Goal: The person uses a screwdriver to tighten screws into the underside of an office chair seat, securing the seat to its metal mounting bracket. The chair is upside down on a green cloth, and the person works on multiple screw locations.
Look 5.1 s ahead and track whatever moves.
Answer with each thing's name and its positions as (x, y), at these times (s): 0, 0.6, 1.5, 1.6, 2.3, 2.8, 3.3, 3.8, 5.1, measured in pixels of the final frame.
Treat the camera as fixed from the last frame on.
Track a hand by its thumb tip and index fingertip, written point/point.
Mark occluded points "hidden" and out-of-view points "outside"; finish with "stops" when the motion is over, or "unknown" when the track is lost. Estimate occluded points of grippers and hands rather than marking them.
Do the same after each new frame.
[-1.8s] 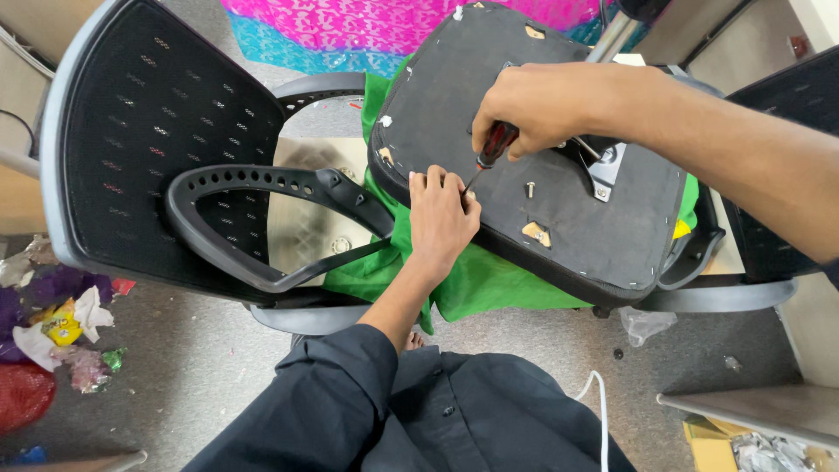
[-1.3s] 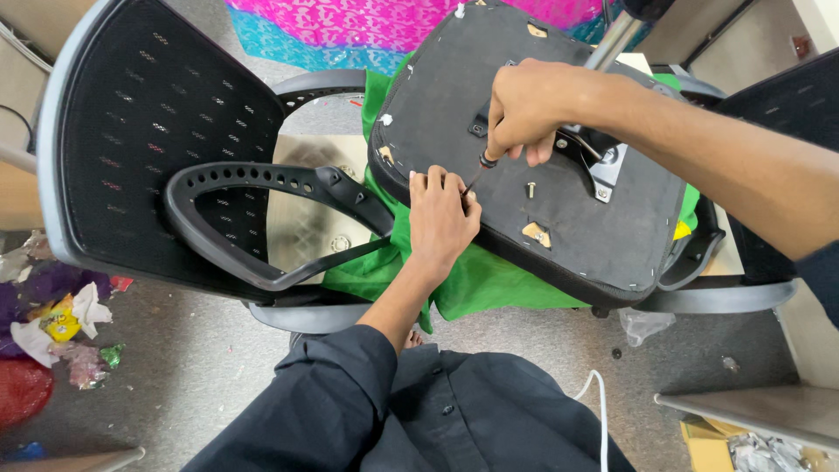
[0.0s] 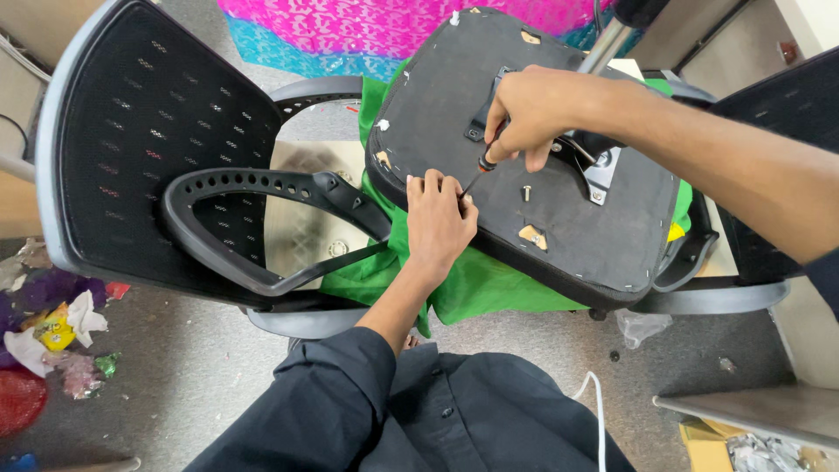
right hand: (500, 160)/(502, 146) (489, 158)/(490, 144) (513, 153)/(490, 136) (508, 155)/(499, 141) (519, 159)/(499, 134) (499, 149)/(516, 152) (518, 155)/(493, 130) (492, 145)/(517, 154) (511, 164)/(483, 133)

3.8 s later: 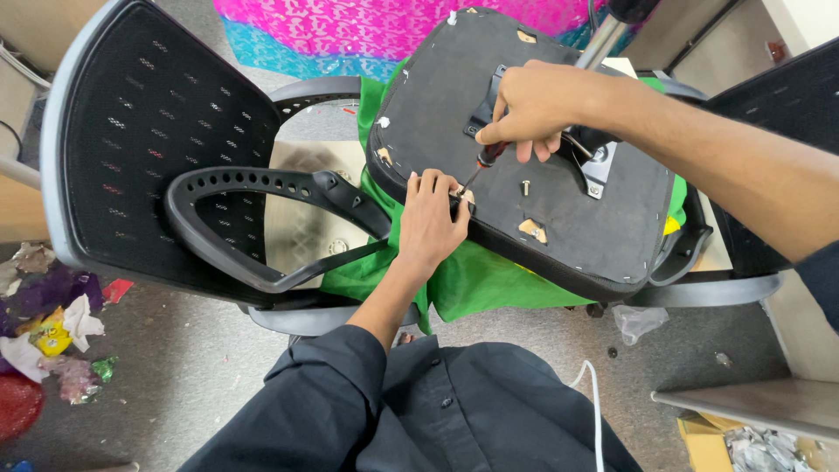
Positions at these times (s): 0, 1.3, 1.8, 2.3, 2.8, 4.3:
right hand: (485, 141)/(510, 150) (505, 160)/(476, 130) (492, 155)/(494, 148) (506, 161)/(477, 132) (489, 141)/(499, 147) (507, 166)/(486, 126)

